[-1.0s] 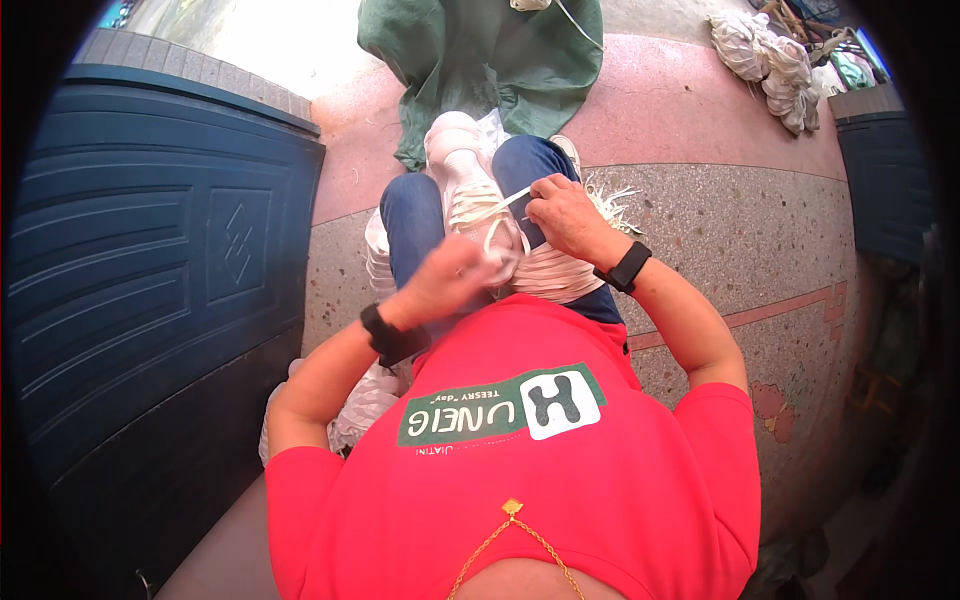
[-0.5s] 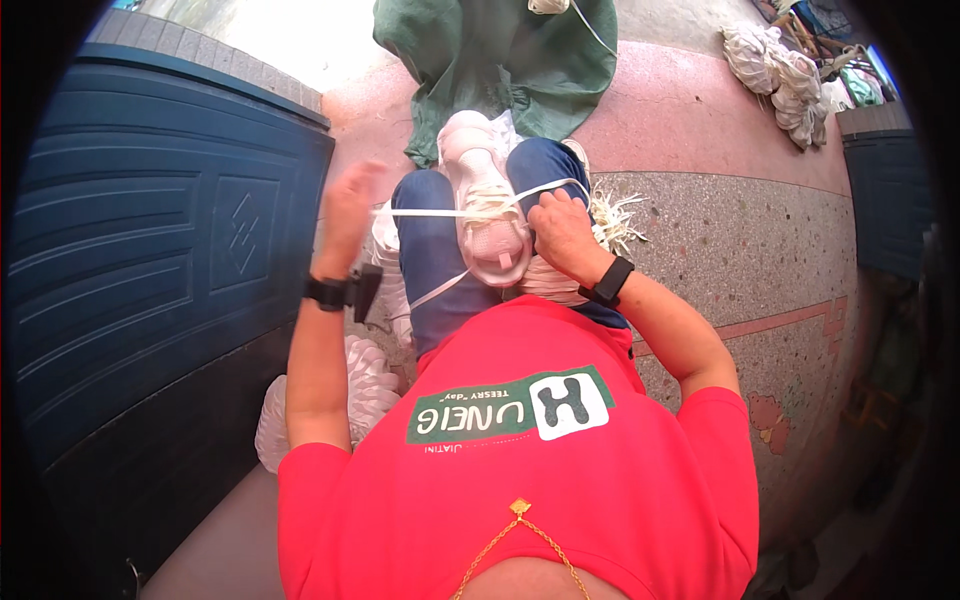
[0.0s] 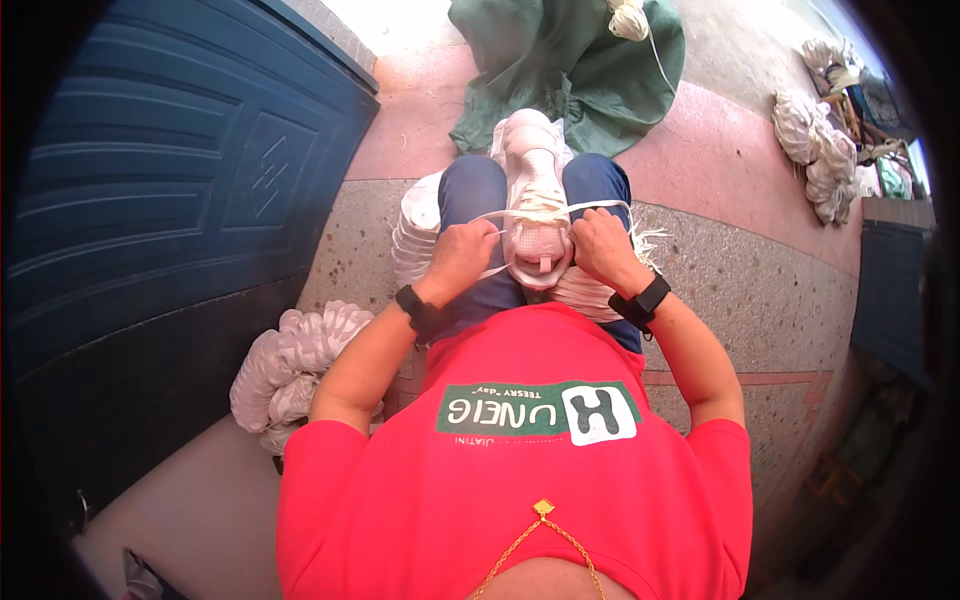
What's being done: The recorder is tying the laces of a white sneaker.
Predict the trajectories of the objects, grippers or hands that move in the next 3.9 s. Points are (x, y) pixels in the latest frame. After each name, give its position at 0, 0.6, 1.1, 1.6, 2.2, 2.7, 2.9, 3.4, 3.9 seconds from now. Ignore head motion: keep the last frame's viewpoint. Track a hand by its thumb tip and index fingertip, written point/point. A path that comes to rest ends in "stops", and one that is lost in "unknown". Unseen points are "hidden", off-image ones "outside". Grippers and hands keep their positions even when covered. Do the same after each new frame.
white and pink sneaker upper with laces: (535, 202) (535, 200) (536, 199) (530, 203) (530, 203) (514, 197) (514, 201) (505, 196) (487, 195)
white flat shoelace: (538, 213) (541, 209) (541, 211) (543, 203) (462, 210) (466, 215) (472, 217) (493, 214) (498, 215)
single white shoe upper: hidden hidden hidden hidden (406, 301) (406, 301) (406, 301) (445, 300) (442, 301)
left hand: (494, 234)/(493, 236) (511, 235)/(507, 234) (520, 247)/(517, 243) (552, 171)/(548, 178) (103, 460)/(122, 442) (144, 493)/(156, 493) (255, 296)/(271, 282) (427, 331)/(424, 329) (434, 329)/(424, 323)
right hand: (576, 242)/(580, 242) (574, 239)/(575, 231) (570, 246)/(567, 242) (560, 174)/(564, 172) (531, 173)/(522, 199) (515, 214)/(508, 235) (509, 227)/(504, 242) (515, 240)/(516, 252) (516, 245)/(519, 255)

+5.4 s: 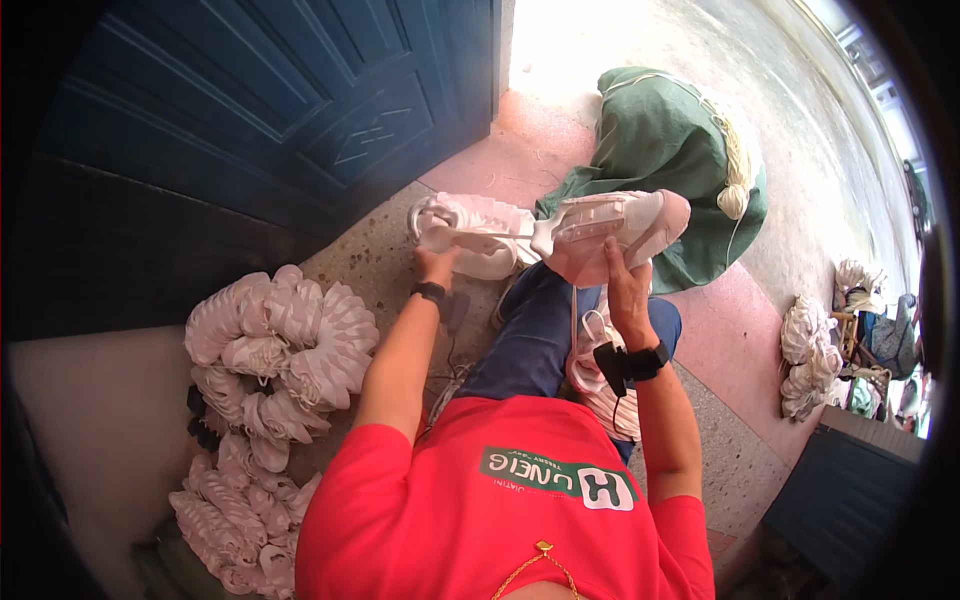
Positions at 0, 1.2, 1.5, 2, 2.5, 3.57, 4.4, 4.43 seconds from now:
nested stack of white and pink shoe uppers: (612, 234) (607, 312) (635, 324) (661, 315) (635, 316) (600, 278) stops
single white shoe upper: (474, 237) (530, 227) (494, 274) (527, 271) stops
left hand: (463, 256)/(450, 253) (516, 237)/(492, 263) (601, 345)/(585, 343) (623, 400)/(648, 373) (610, 397)/(627, 380) (594, 343)/(613, 313) (604, 334)/(608, 310) (605, 332)/(609, 309)
right hand: (611, 241)/(607, 234) (662, 330)/(645, 310) (694, 342)/(680, 325) (716, 341)/(703, 321) (696, 330)/(679, 314) (627, 340)/(617, 332) (640, 321)/(621, 317) (642, 323)/(623, 320)

